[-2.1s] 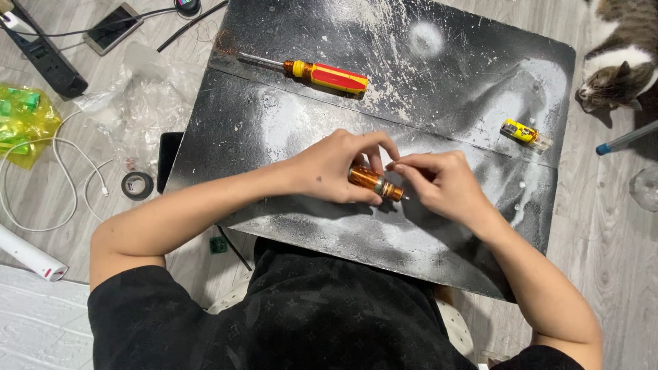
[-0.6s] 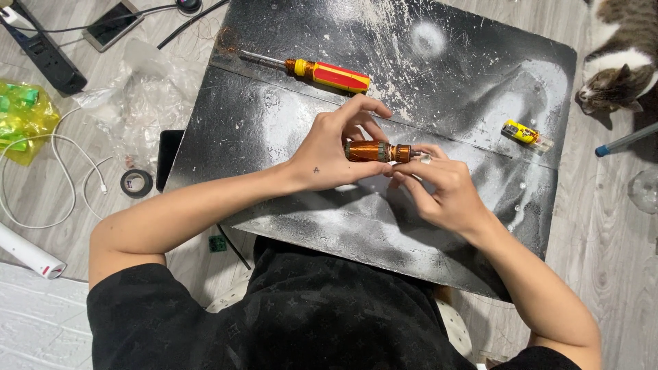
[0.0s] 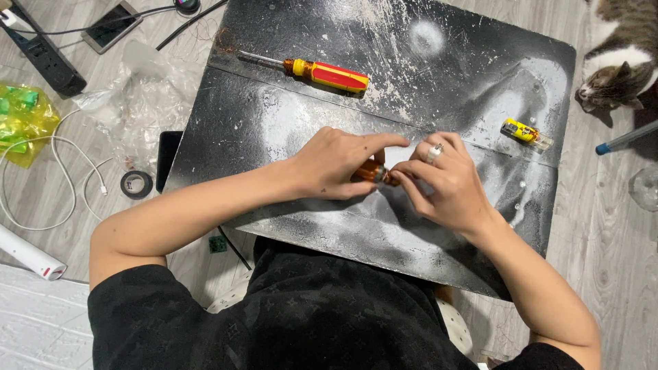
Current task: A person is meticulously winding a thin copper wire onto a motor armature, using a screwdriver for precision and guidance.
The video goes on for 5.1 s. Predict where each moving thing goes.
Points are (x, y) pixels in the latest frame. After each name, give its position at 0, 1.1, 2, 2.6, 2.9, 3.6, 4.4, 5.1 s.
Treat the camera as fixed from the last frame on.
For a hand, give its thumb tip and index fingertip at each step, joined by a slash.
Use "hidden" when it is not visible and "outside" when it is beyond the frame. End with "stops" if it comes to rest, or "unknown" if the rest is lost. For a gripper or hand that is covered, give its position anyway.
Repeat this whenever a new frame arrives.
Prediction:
copper-wound motor armature: (374, 173) (377, 154) (383, 170) (381, 151) (384, 167) (384, 157) (384, 153) (387, 168)
thin copper wire: hidden (387, 170) (400, 161) (392, 165) (401, 162) (397, 171) (396, 169) (405, 152)
left hand: (376, 180)/(407, 137) (383, 168)/(392, 128) (387, 184)/(399, 151) (389, 164)/(395, 126) (389, 181)/(398, 148) (392, 172)/(397, 132) (391, 166)/(395, 133) (390, 180)/(402, 150)
right hand: (394, 169)/(398, 173) (399, 183)/(393, 179) (408, 154)/(406, 157) (401, 173)/(396, 175) (408, 168)/(396, 170) (406, 181)/(403, 184) (408, 177)/(399, 175) (420, 144)/(418, 151)

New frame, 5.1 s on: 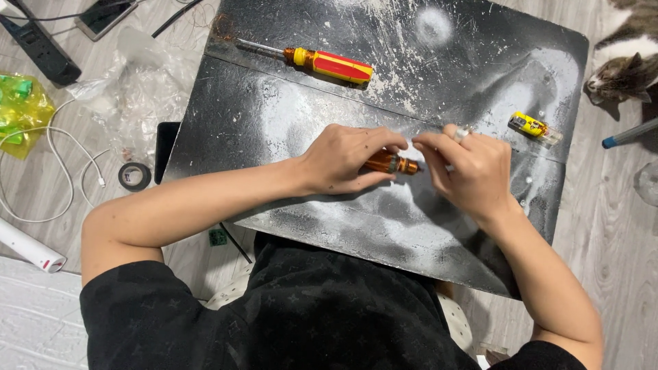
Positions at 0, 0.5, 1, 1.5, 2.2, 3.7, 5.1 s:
copper-wound motor armature: (391, 162) (384, 141) (388, 161) (385, 148) (384, 146) (387, 168) (383, 162)
thin copper wire: (409, 146) (395, 156) (397, 159) (400, 162) (396, 165) (401, 163) hidden
left hand: (394, 175)/(407, 144) (393, 159)/(392, 116) (393, 170)/(404, 144) (394, 163)/(396, 126) (392, 157)/(396, 126) (392, 183)/(402, 149) (392, 175)/(403, 145)
right hand: (426, 137)/(423, 145) (410, 166)/(402, 167) (418, 158)/(416, 158) (406, 169)/(406, 170) (409, 171)/(404, 173) (410, 160)/(409, 161) (409, 164)/(407, 164)

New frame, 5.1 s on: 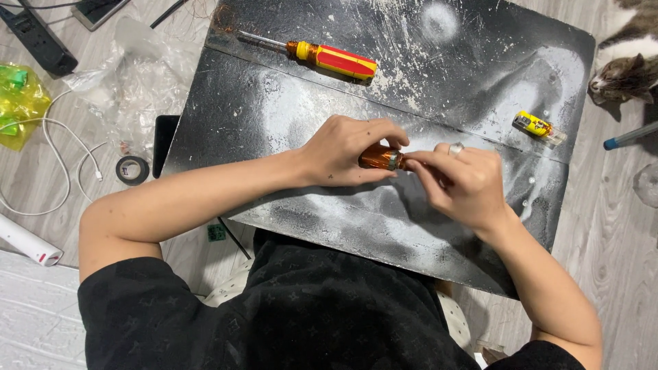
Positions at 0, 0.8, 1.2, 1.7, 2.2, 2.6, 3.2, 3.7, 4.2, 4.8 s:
copper-wound motor armature: (387, 158) (389, 142) (391, 171) (390, 158) (389, 142) (391, 170) (389, 153) (391, 148) (391, 162) (389, 138)
left hand: (395, 172)/(408, 142) (396, 157)/(400, 104) (395, 184)/(417, 152) (399, 169)/(396, 149) (399, 157)/(400, 134) (397, 187)/(403, 163) (398, 163)/(398, 145) (401, 161)/(402, 138) (398, 177)/(402, 152) (398, 155)/(397, 121)

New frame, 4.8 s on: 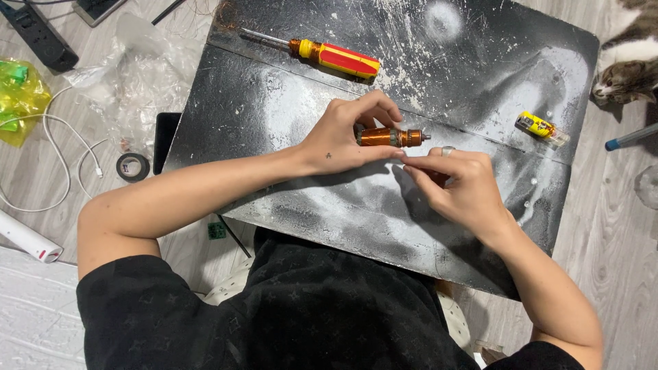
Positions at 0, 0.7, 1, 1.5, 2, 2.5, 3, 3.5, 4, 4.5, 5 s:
copper-wound motor armature: (392, 137) (398, 176) (401, 168) (403, 143) (388, 124) (402, 169) (397, 142) (406, 166) (406, 162) (394, 137) (405, 161)
thin copper wire: (402, 157) (434, 212) (409, 162) (408, 160) (397, 156) (410, 149) (402, 161) (413, 155) (429, 158) (398, 158) (417, 155)
left hand: (401, 154)/(400, 120) (398, 176)/(396, 167) (399, 174)/(392, 170) (394, 146)/(392, 147) (384, 133)/(385, 116) (397, 170)/(394, 163) (391, 150)/(391, 137) (401, 166)/(394, 161) (401, 162)/(392, 158) (393, 146)/(392, 130) (401, 160)/(394, 157)
right hand: (408, 163)/(401, 161) (411, 161)/(406, 160) (414, 160)/(413, 162) (414, 170)/(409, 155) (403, 173)/(392, 162) (419, 144)/(414, 139) (409, 168)/(401, 163) (418, 148)/(423, 154) (428, 155)/(416, 152) (414, 168)/(397, 164) (425, 155)/(418, 157)

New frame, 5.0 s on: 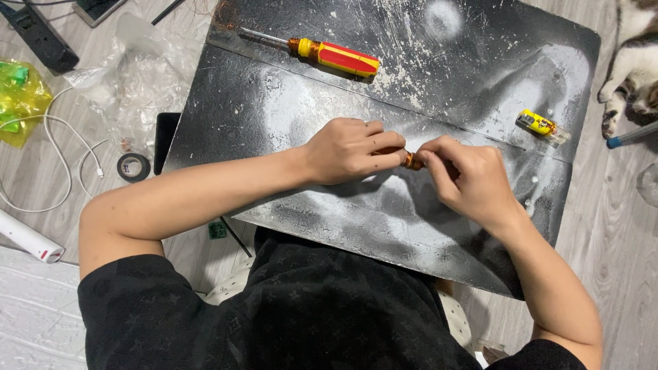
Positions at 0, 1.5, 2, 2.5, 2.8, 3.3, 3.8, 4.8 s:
copper-wound motor armature: (405, 159) (393, 122) (392, 125) (391, 125) (392, 127) (376, 100) (366, 84) (392, 195)
thin copper wire: (417, 154) (398, 157) (399, 165) (408, 176) (425, 162) (395, 156) (409, 126) (428, 159)
left hand: (401, 159)/(394, 155) (385, 130)/(403, 115) (388, 130)/(403, 117) (389, 133)/(405, 116) (401, 142)/(409, 116) (387, 115)/(393, 79) (381, 94)/(382, 62) (383, 211)/(416, 188)
right hand: (425, 154)/(419, 155) (403, 178)/(400, 179) (402, 196)/(402, 197) (424, 206)/(416, 206) (460, 208)/(445, 205) (410, 191)/(400, 195) (434, 151)/(428, 156) (448, 130)/(450, 128)

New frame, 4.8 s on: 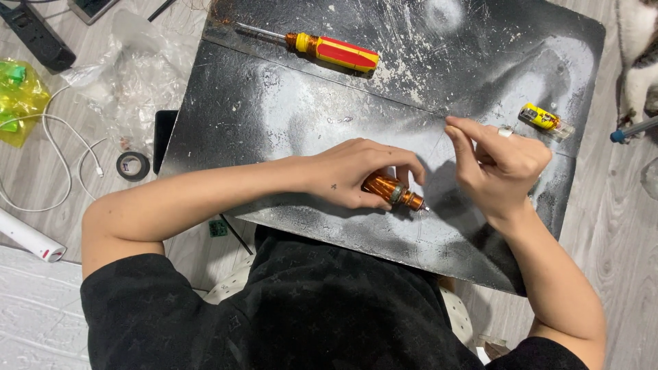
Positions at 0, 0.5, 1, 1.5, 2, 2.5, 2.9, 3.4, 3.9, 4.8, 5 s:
copper-wound motor armature: (394, 191) (374, 100) (389, 168) (389, 173) (380, 117) (389, 180) (386, 154) (392, 169) (384, 164) (389, 167) (389, 158)
thin copper wire: (430, 154) (417, 119) (412, 148) (414, 155) (403, 145) (409, 159) (408, 164) (426, 210) (421, 200) (405, 157) (405, 161)
left hand: (384, 208)/(418, 184) (387, 117)/(381, 97) (392, 186)/(412, 152) (386, 188)/(406, 162) (387, 132)/(391, 117) (386, 192)/(423, 134) (390, 167)/(398, 153) (392, 188)/(421, 127) (389, 177)/(405, 156) (389, 181)/(416, 133) (389, 165)/(414, 144)
right hand: (451, 125)/(452, 123) (454, 141)/(437, 136) (428, 137)/(420, 136) (430, 134)/(441, 147) (411, 153)/(416, 162) (421, 141)/(420, 146) (417, 152)/(418, 153) (417, 150)/(418, 155) (409, 152)/(419, 163) (415, 147)/(420, 151) (416, 152)/(418, 159)

